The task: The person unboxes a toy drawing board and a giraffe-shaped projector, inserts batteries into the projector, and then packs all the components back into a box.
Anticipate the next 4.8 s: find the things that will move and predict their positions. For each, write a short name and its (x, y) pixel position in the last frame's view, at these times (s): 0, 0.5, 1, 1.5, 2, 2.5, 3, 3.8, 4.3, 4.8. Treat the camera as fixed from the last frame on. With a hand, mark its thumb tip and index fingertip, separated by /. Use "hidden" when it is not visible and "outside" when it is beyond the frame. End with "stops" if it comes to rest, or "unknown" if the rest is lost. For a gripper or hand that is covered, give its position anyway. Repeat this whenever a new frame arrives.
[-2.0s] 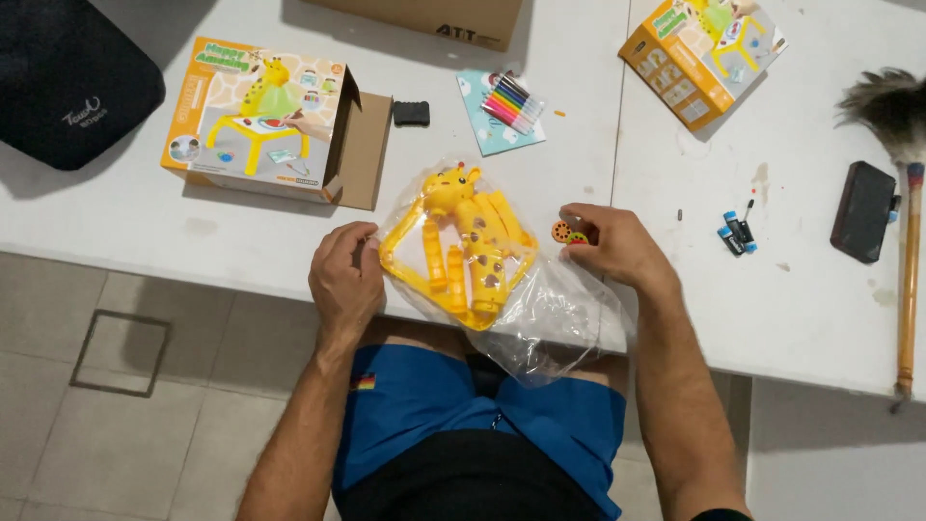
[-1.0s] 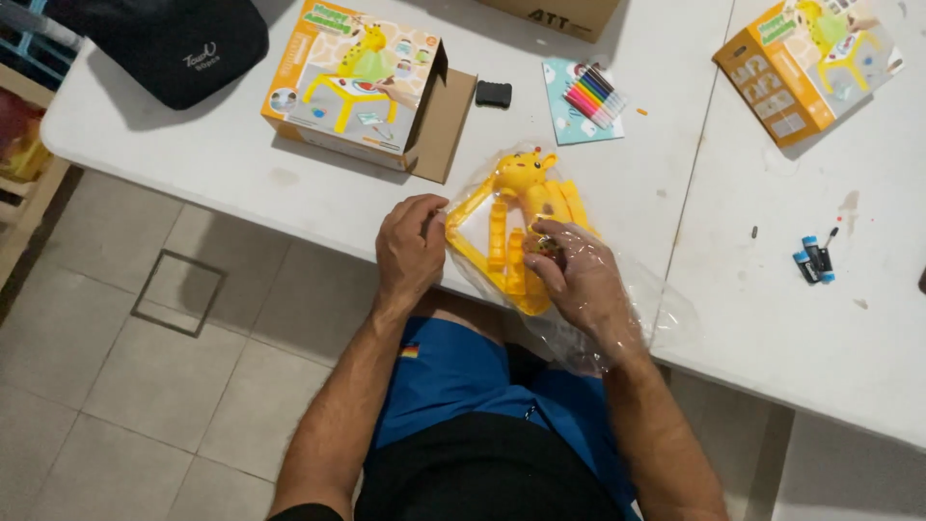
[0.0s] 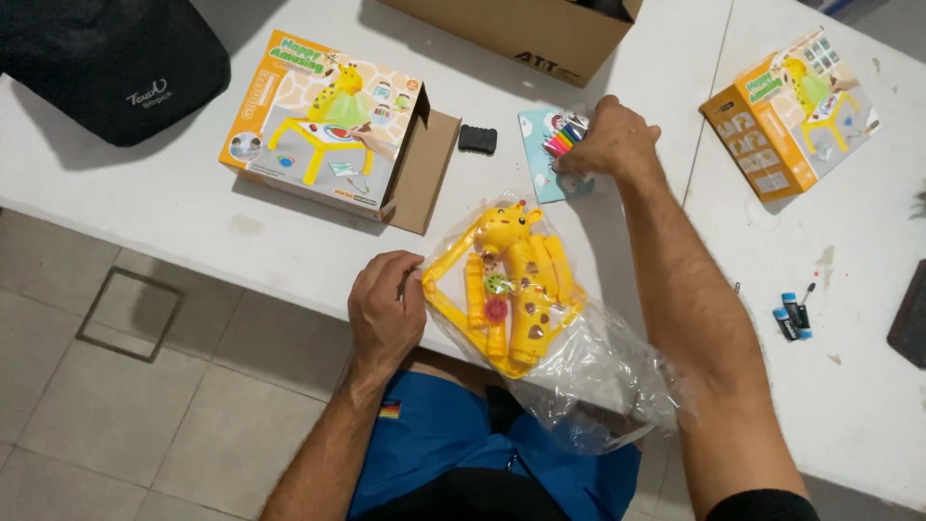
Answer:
clear plastic bag with yellow toy parts: (518, 301) (518, 301) (518, 301) (517, 317) (514, 316) (519, 320) (557, 321) (577, 325) (609, 336) (624, 351)
pack of colored markers: (564, 137) (564, 144) (741, 435) (591, 367) (490, 315) (468, 307) (508, 322) (552, 339) stops
light blue booklet: (554, 159) (551, 158) (714, 441) (566, 370) (526, 330) (512, 304) (568, 315) stops
small black eraser: (477, 139) (477, 139) (477, 139) (477, 139) (477, 139) (477, 139) (477, 139) (522, 139) (688, 370) outside
left hand: (414, 271)/(422, 263) (413, 276)/(417, 263) (415, 282)/(413, 260) (593, 450)/(611, 431) (557, 424)/(574, 421) (596, 510)/(591, 471) (492, 306)/(484, 280) (501, 148)/(519, 132) (664, 357)/(725, 353) outside
right hand: (560, 168)/(595, 128) (555, 182)/(567, 150) (732, 445)/(730, 402) (586, 387)/(612, 335) (538, 374)/(565, 303) (558, 327)/(560, 297) (682, 387)/(686, 376) (653, 394)/(642, 374) (667, 375)/(675, 328) (684, 508)/(660, 475)

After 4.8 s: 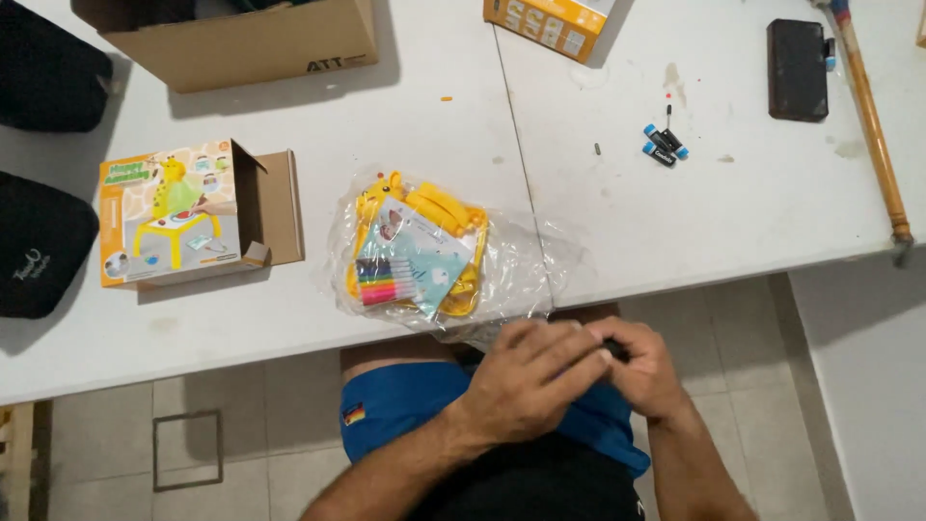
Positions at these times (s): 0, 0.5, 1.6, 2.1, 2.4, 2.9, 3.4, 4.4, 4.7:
orange giraffe toy box: (185, 217) (185, 217) (185, 217) (185, 217) (185, 217) (185, 217) (170, 222) (409, 162) (436, 208)
clear plastic bag with yellow toy parts: (431, 255) (413, 262) (445, 284) (448, 272) (446, 266) (450, 249) (485, 281) (639, 189) (489, 93)
pack of colored markers: (385, 281) (385, 281) (393, 265) (398, 256) (393, 254) (393, 238) (422, 246) (548, 151) (355, 44)
light blue booklet: (420, 258) (420, 258) (447, 276) (446, 269) (448, 262) (457, 234) (501, 247) (675, 142) (513, 29)
left hand: (584, 373)/(614, 355) (545, 346)/(538, 316) (398, 302)/(423, 308) (386, 286)/(367, 261) (459, 331)/(463, 288) (457, 314)/(459, 273) (264, 165)/(249, 139) (312, 176)/(289, 188) (333, 186)/(318, 169)
right hand: (580, 357)/(567, 341) (483, 258)/(473, 215) (496, 352)/(495, 333) (511, 265)/(521, 255) (507, 263)/(527, 236) (492, 319)/(460, 273) (537, 297)/(551, 257) (705, 251)/(713, 202) (530, 169)/(558, 116)

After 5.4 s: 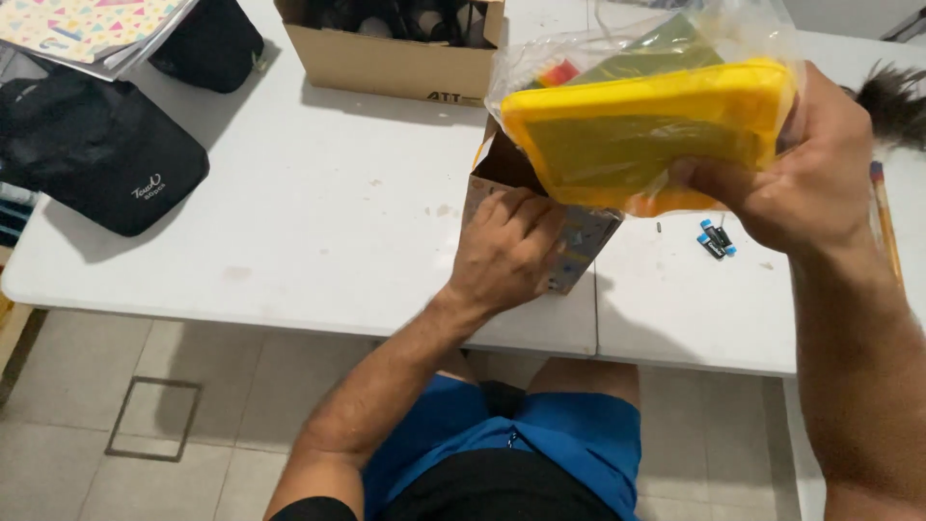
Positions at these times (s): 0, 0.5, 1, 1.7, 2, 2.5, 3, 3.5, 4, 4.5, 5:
orange giraffe toy box: (550, 224) (548, 217) (526, 233) (525, 242) (526, 276) (527, 286) (517, 296) (516, 288) (538, 250) (563, 265) (559, 265)
clear plastic bag with yellow toy parts: (648, 119) (771, 107) (753, 143) (759, 167) (665, 173) (590, 211) (549, 231) (502, 249) (508, 249) (550, 273) (556, 286)
pack of colored markers: (553, 75) (646, 31) (609, 78) (658, 99) (534, 155) hidden hidden hidden hidden hidden hidden
light blue booklet: (658, 55) (793, 20) (753, 61) (820, 97) (650, 143) (570, 192) (523, 219) (478, 238) hidden hidden hidden
left hand: (558, 239)/(563, 207) (573, 245)/(586, 229) (573, 273)/(611, 248) (503, 249)/(487, 244) (478, 239)/(485, 215) (473, 264)/(461, 230) (460, 287)/(454, 245) (464, 281)/(467, 215) (465, 280)/(472, 218) (520, 319)/(524, 280) (528, 311)/(529, 286)
right hand: (676, 168)/(720, 90) (795, 154)/(836, 63) (771, 194)/(806, 99) (761, 210)/(782, 135) (689, 250)/(682, 182) (670, 245)/(658, 145) (623, 258)/(600, 178) (542, 276)/(535, 223) (525, 307)/(525, 240) (541, 330)/(582, 305) (565, 341)/(574, 303)

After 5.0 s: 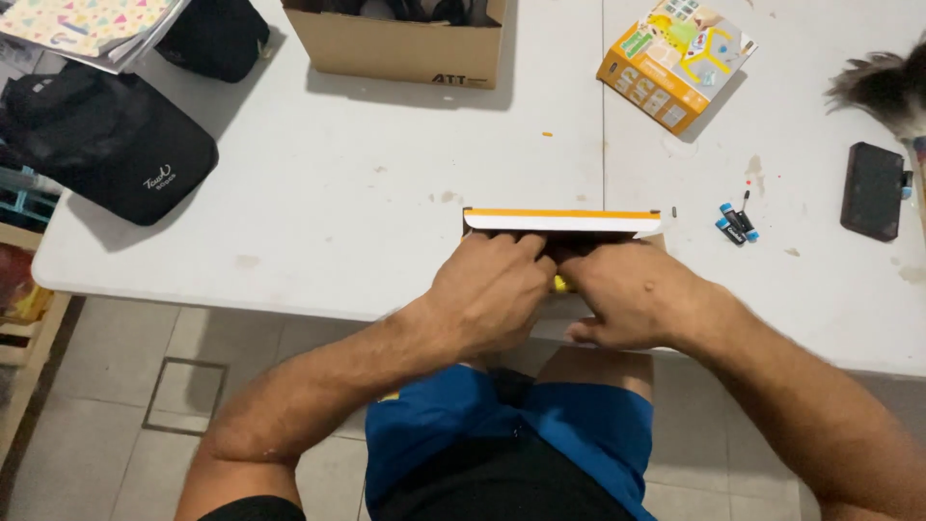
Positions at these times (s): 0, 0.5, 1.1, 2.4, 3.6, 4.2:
orange giraffe toy box: (561, 253) (564, 259) (561, 257) (558, 257) (567, 258) (577, 18)
left hand: (528, 301)/(531, 275) (508, 285)/(525, 270) (473, 287)/(448, 247) (509, 292)/(495, 274) (500, 283)/(514, 251) (489, 281)/(491, 270)
right hand: (567, 331)/(578, 293) (593, 303)/(565, 268) (625, 303)/(640, 278) (604, 295)/(609, 282) (616, 287)/(602, 256) (644, 49)/(636, 49)

